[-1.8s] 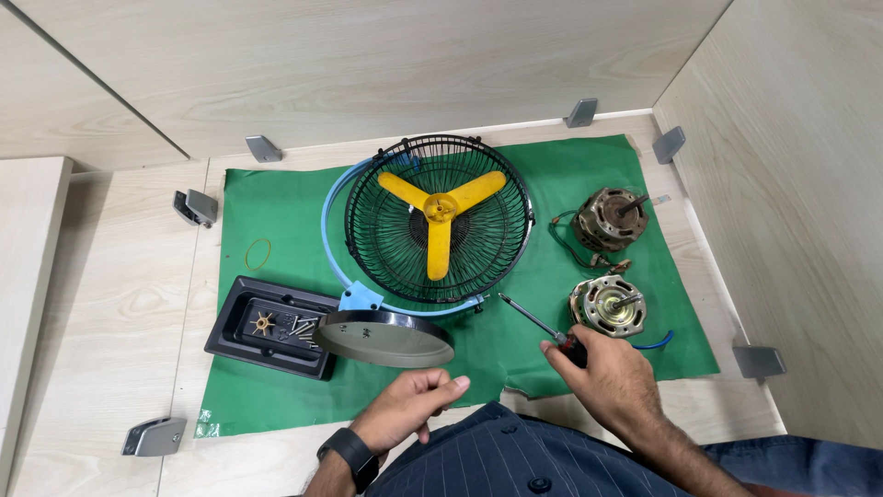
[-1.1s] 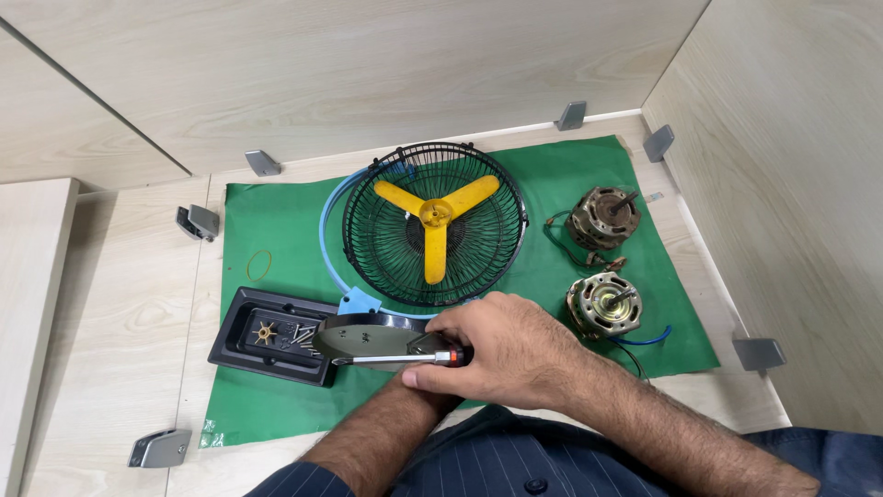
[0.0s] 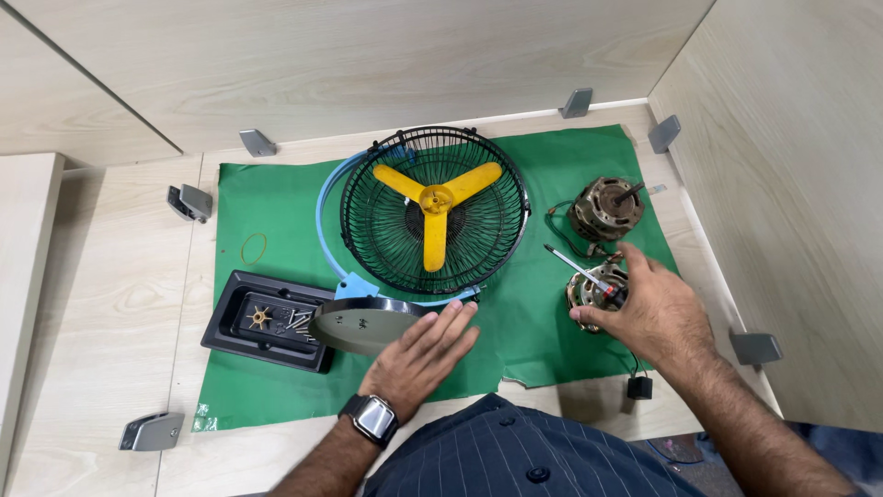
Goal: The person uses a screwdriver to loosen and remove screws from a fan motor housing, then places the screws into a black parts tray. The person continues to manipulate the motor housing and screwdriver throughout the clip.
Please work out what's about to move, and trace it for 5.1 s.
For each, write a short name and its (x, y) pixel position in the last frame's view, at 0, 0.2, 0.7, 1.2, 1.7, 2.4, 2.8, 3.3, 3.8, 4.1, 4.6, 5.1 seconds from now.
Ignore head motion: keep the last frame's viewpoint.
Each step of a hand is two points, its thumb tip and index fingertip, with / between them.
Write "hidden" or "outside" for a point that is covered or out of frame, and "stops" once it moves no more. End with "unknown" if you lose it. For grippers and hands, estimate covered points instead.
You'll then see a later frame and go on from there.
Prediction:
screwdriver with red and black handle: (597, 282) (592, 282) (588, 283) (509, 311) (513, 319) (568, 281) (558, 294) (558, 295) (561, 270) (542, 255) (561, 246) (537, 287)
shiny metal fan motor: (596, 294) (592, 295) (588, 294) (511, 312) (501, 318) (498, 302) (496, 287) (497, 285) (501, 282) (506, 286) (522, 283) (496, 249)
table fan with yellow blades and blue stand: (421, 232) (410, 216) stops
left hand: (440, 358)/(473, 323) (414, 335)/(442, 301) (459, 367)/(478, 340) (511, 362)/(478, 288) (489, 329)/(475, 307) (479, 314)/(470, 307) (483, 300)/(469, 291) (486, 299)/(471, 293) (487, 295)/(476, 285) (485, 297)/(480, 285) (486, 288)/(477, 280) (506, 285)/(486, 235)
right hand: (577, 313)/(626, 247) (578, 313)/(614, 265) (572, 314)/(609, 275) (507, 347)/(522, 289) (502, 358)/(511, 300) (543, 288)/(552, 280) (551, 300)/(561, 277) (548, 288)/(555, 274) (517, 310)/(533, 267) (492, 335)/(528, 251) (501, 300)/(533, 264) (514, 253)/(510, 245)

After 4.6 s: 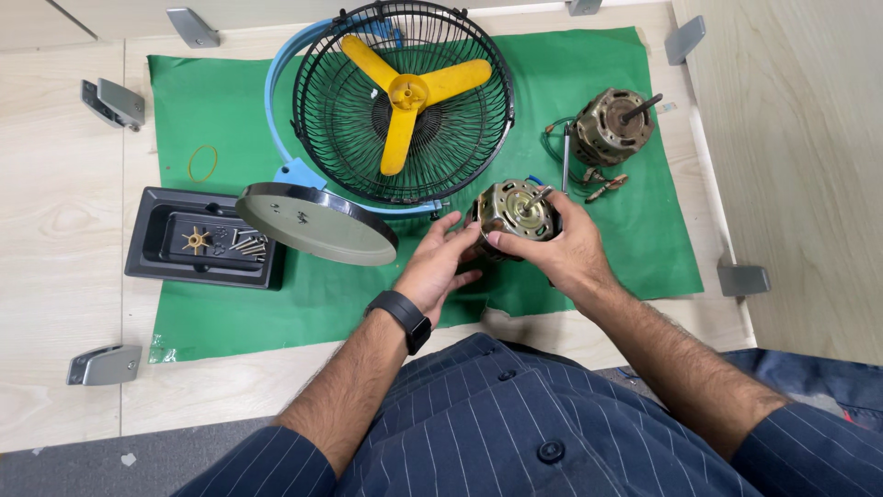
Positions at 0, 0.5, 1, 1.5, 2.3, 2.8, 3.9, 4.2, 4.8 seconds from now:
screwdriver with red and black handle: (566, 177) (539, 225) (584, 195) (575, 198) (557, 206) (552, 217) (529, 226) (521, 220) (554, 201)
shiny metal fan motor: (515, 217) (492, 177) (477, 163) (495, 188) (478, 212) (489, 226) (485, 242) (483, 243) (479, 229)
left hand: (476, 222)/(462, 212) (507, 223)/(480, 159) (483, 186)/(448, 141) (505, 219)/(454, 157) (473, 204)/(465, 217) (481, 215)/(472, 227) (496, 241)/(445, 206) (488, 234)/(466, 215) (490, 222)/(462, 212)
right hand: (494, 238)/(529, 196) (517, 184)/(508, 173) (577, 187)/(586, 162) (544, 208)/(552, 188) (546, 216)/(553, 213) (524, 243)/(528, 202) (500, 288)/(507, 209) (498, 281)/(504, 201) (543, 216)/(543, 186)

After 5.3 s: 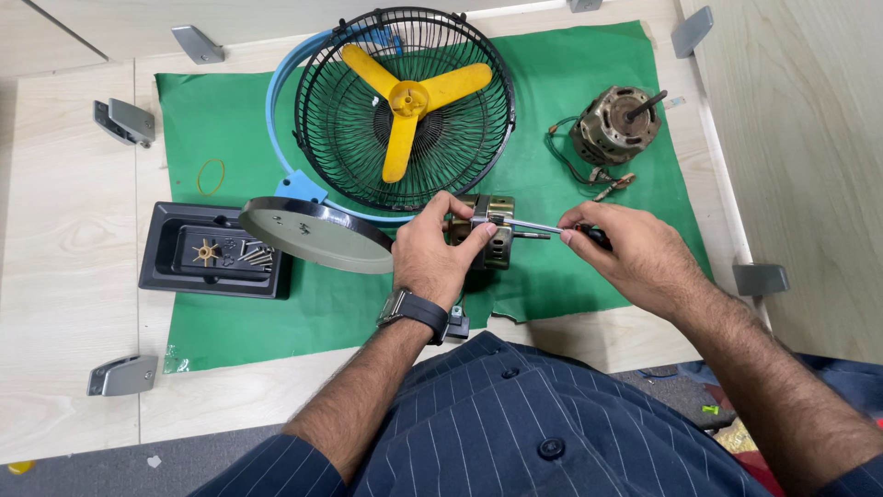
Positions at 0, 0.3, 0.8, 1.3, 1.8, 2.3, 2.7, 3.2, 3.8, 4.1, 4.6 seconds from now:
left hand: (493, 230)/(466, 221) (494, 230)/(467, 219) (493, 238)/(468, 218) (493, 238)/(468, 218) (496, 238)/(470, 216) (496, 241)/(470, 219) (495, 243)/(471, 218) (493, 241)/(464, 220) (492, 255)/(463, 229) stops
right hand: (566, 237)/(569, 232) (567, 236)/(569, 231) (567, 239)/(570, 236) (568, 237)/(572, 234) (573, 256)/(576, 231) (575, 231)/(584, 235) (579, 230)/(590, 253) (576, 242)/(589, 218) stops

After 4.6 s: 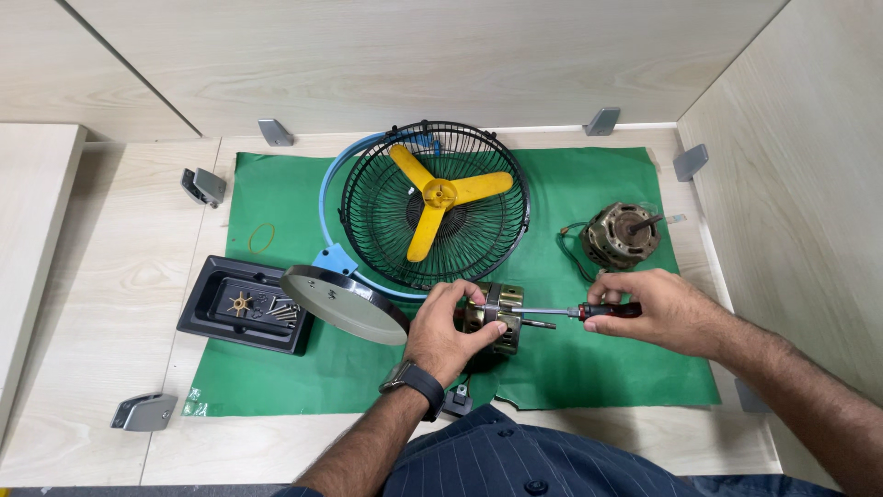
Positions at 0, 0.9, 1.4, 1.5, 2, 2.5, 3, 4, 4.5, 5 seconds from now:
left hand: (501, 330)/(477, 305) (484, 312)/(473, 297) (478, 303)/(477, 295) (479, 305)/(477, 298) (479, 303)/(475, 294) (481, 303)/(480, 284) stops
right hand: (585, 326)/(595, 308) (579, 316)/(602, 321) (581, 308)/(592, 315) (584, 308)/(590, 313) (591, 297)/(589, 298) (586, 317)/(595, 299) (585, 319)/(600, 300) (582, 301)/(593, 314) (581, 312)/(595, 300) (586, 318)/(600, 295)

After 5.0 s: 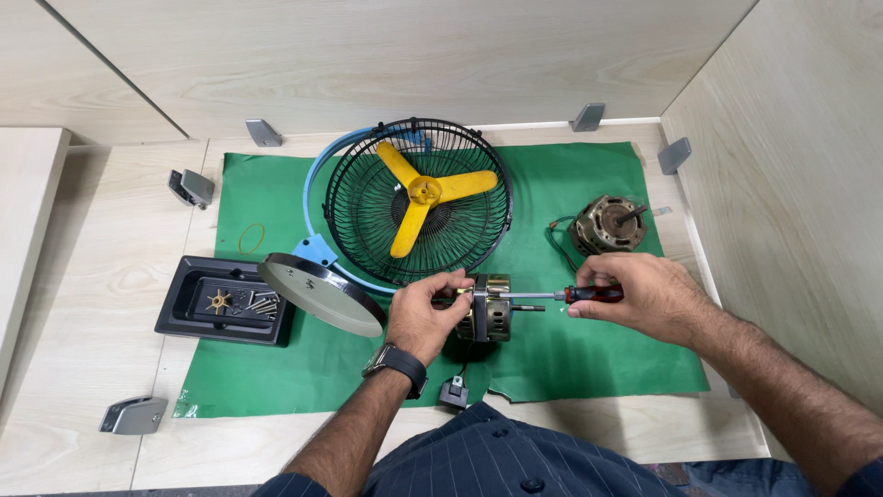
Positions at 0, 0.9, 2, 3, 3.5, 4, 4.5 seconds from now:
right hand: (574, 313)/(587, 290) (582, 299)/(588, 303) (574, 301)/(582, 309) (573, 302)/(580, 305) (569, 298)/(580, 301) (572, 321)/(594, 301) (568, 324)/(593, 308)

